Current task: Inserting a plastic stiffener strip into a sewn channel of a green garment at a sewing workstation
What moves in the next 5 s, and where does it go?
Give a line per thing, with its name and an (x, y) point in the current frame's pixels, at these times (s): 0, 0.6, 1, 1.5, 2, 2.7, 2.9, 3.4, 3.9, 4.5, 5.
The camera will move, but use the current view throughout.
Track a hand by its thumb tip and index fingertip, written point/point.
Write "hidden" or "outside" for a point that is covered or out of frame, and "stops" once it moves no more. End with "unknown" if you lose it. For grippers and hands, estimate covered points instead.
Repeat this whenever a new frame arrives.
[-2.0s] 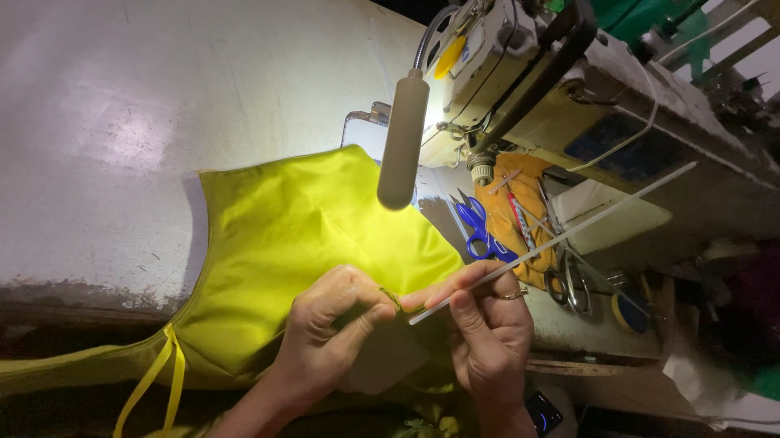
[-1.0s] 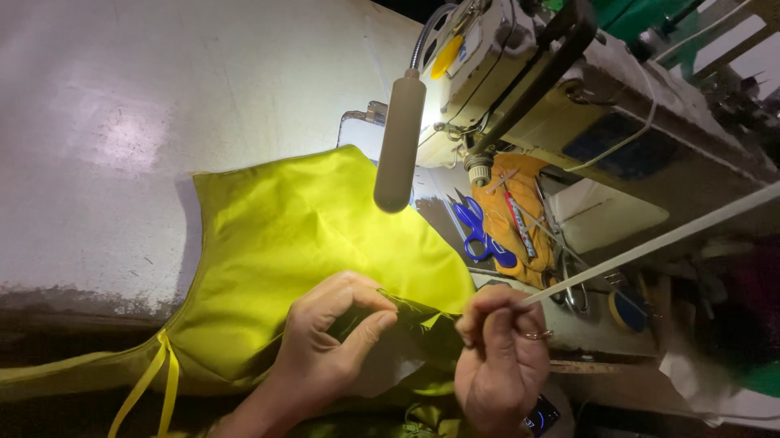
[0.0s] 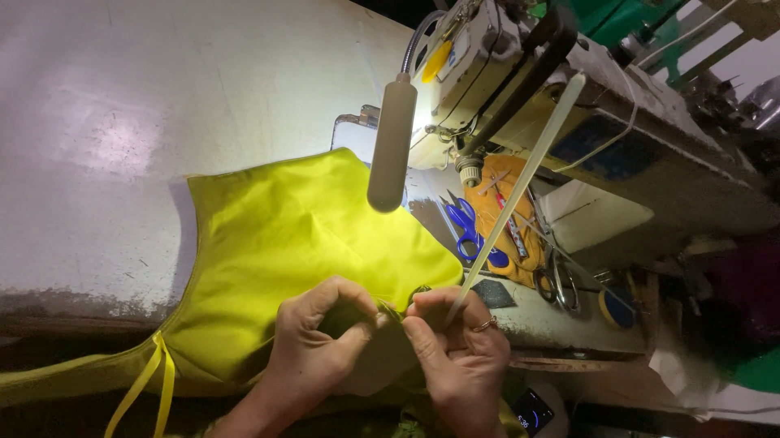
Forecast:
translucent plastic stiffener strip: (516, 198) (487, 192) (489, 195) (486, 194) (487, 194) (488, 194) (487, 194) (486, 192) (517, 204) (503, 215) (533, 210)
left hand: (378, 318)/(373, 319) (384, 321)/(386, 327) (398, 327)/(392, 331) (395, 318)/(389, 329) (404, 324)/(393, 329) (400, 320)/(393, 326) (398, 317)/(390, 327) (400, 314)/(390, 330) (406, 319)/(391, 328) (395, 317)/(386, 328) (380, 317)/(375, 324)

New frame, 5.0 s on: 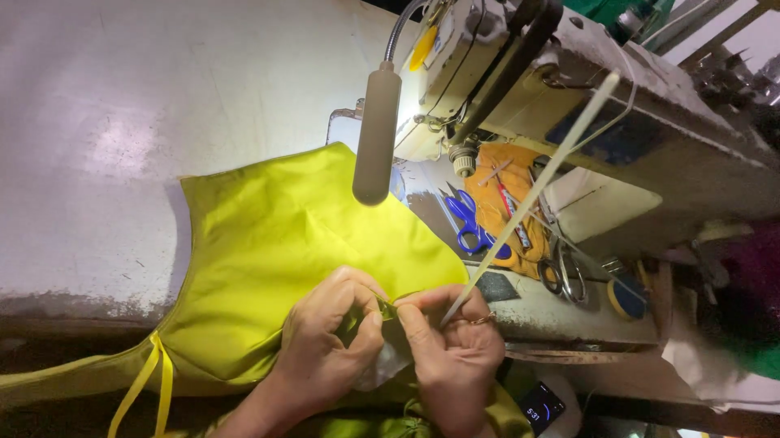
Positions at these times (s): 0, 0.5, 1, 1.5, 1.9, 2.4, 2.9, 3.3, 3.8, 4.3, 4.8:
green satin garment: (297, 287) (298, 287) (299, 288) (299, 286) (298, 286) (301, 292) (295, 308) (298, 330) (280, 386) (260, 393) (268, 371)
translucent plastic stiffener strip: (529, 201) (506, 193) (649, 241) (609, 312) (598, 305) (617, 338) (627, 388) (563, 428) (474, 398) (428, 388) hidden
left hand: (375, 314)/(370, 321) (386, 308)/(379, 320) (384, 307)/(379, 318) (389, 306)/(386, 313) (391, 311)/(390, 317) (402, 325)/(400, 327) (409, 348)/(391, 338) (408, 377)/(413, 378) outside outside (330, 408)/(339, 388)
right hand: (406, 306)/(415, 308) (401, 307)/(419, 302) (475, 309)/(448, 311) (437, 313)/(445, 308) (420, 299)/(426, 299) (422, 313)/(424, 316) (432, 350)/(428, 342) (428, 377)/(441, 362) (441, 383)/(441, 371) (459, 405)/(443, 373) (401, 389)/(396, 373)

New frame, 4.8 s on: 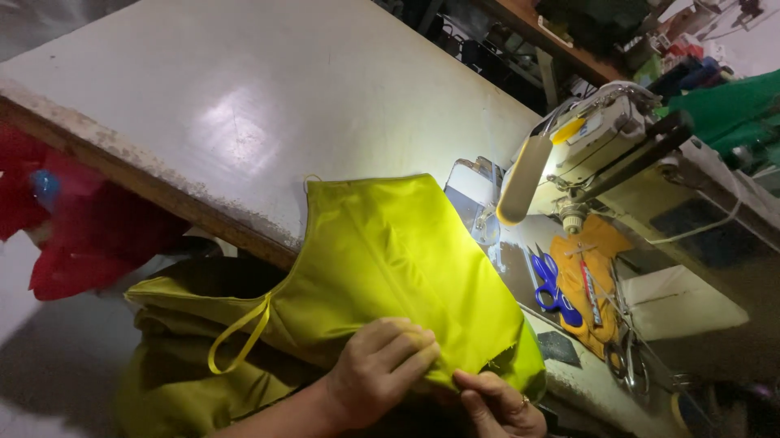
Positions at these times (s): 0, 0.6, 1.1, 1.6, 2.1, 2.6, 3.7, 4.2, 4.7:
green satin garment: (372, 326) (367, 319) (379, 312) (381, 316) (378, 314) (379, 328) (383, 294) (363, 279) (360, 273)
left hand: (430, 359)/(435, 351) (412, 344)/(434, 341) (421, 355)/(433, 349) (422, 358)/(434, 354) (426, 360)/(449, 348) (438, 391)/(445, 363) (350, 102)/(333, 109) (359, 152)/(345, 149) (361, 154)/(351, 150)
right hand: (462, 392)/(461, 376) (451, 377)/(454, 373) (454, 368)/(478, 364) (442, 360)/(470, 359) (461, 367)/(478, 360) (457, 361)/(484, 360) unknown

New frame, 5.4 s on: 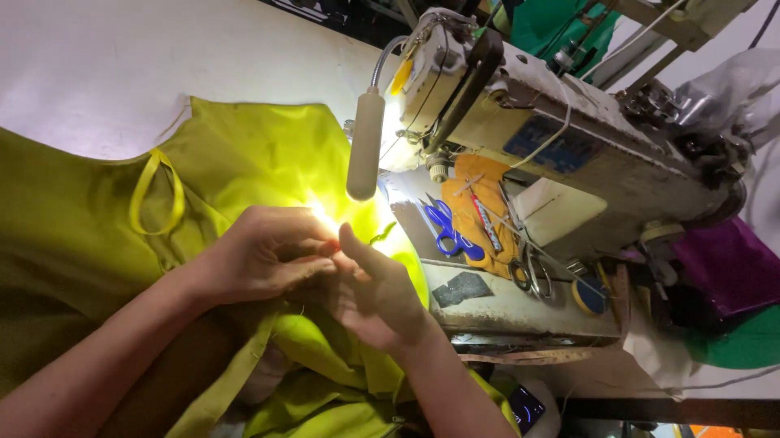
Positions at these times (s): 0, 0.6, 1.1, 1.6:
green satin garment: (238, 280) (239, 268) (244, 261) (249, 259)
left hand: (335, 266)/(343, 255) (339, 305)/(342, 293) (339, 298)/(331, 288) (349, 292)/(358, 232)
right hand: (342, 220)/(303, 251) (350, 300)/(305, 304) (359, 310)/(318, 290) (560, 167)/(570, 152)

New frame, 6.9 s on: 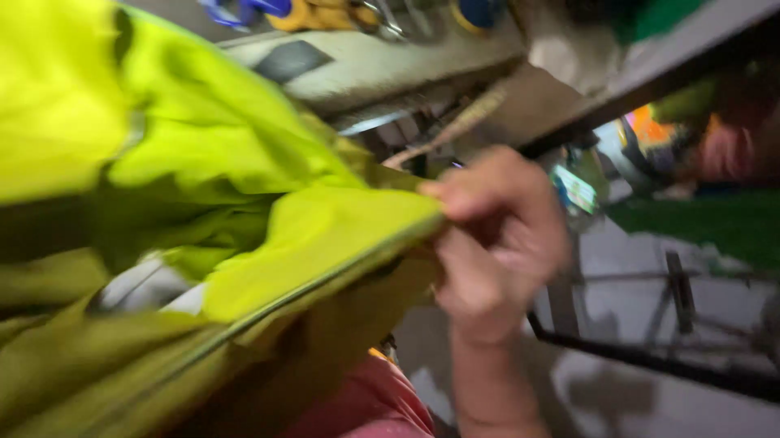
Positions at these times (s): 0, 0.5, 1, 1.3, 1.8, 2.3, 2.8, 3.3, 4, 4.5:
green satin garment: (183, 219) (89, 279) (32, 320) (4, 323) (45, 321) outside (12, 257) outside outside outside
right hand: (439, 210)/(458, 208) (419, 249)/(407, 252) (447, 279)/(467, 207) (427, 168)/(406, 144) (529, 192)/(513, 223) outside outside outside outside outside

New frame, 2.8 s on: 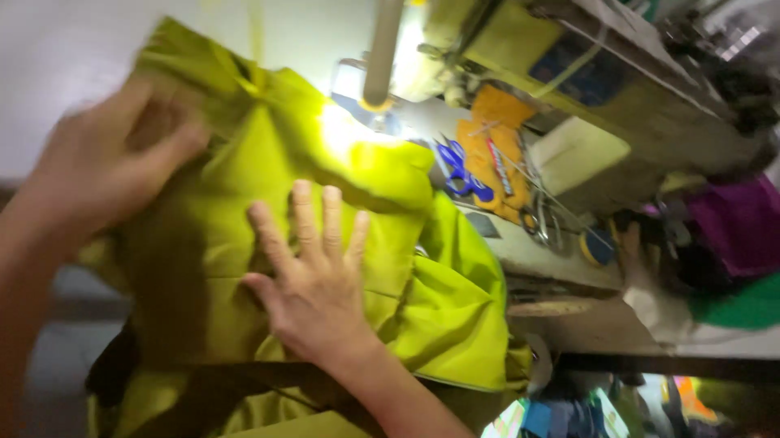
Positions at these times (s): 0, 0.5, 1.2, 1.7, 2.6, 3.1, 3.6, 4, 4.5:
green satin garment: (305, 249) (315, 222) (286, 221) (297, 220) (291, 212) stops
translucent plastic stiffener strip: (555, 201) (555, 201) (570, 195) (661, 208) (411, 168) (417, 169) (414, 172) (416, 176) (427, 180)
left hand: (198, 137)/(186, 114) (228, 139)/(235, 100) (425, 314)/(384, 244) (358, 220)/(355, 232) (366, 229)/(370, 229) (369, 230)/(371, 230) (370, 232)/(373, 230) (372, 231)/(373, 232) (380, 232)/(375, 243)
right hand: (242, 281)/(254, 209) (268, 255)/(285, 190) (558, 202)/(553, 198) (633, 227)/(627, 216) (373, 234)/(383, 236) (375, 236)/(385, 234) (374, 238)/(386, 234) (386, 238)/(386, 244) (386, 244)/(389, 257)

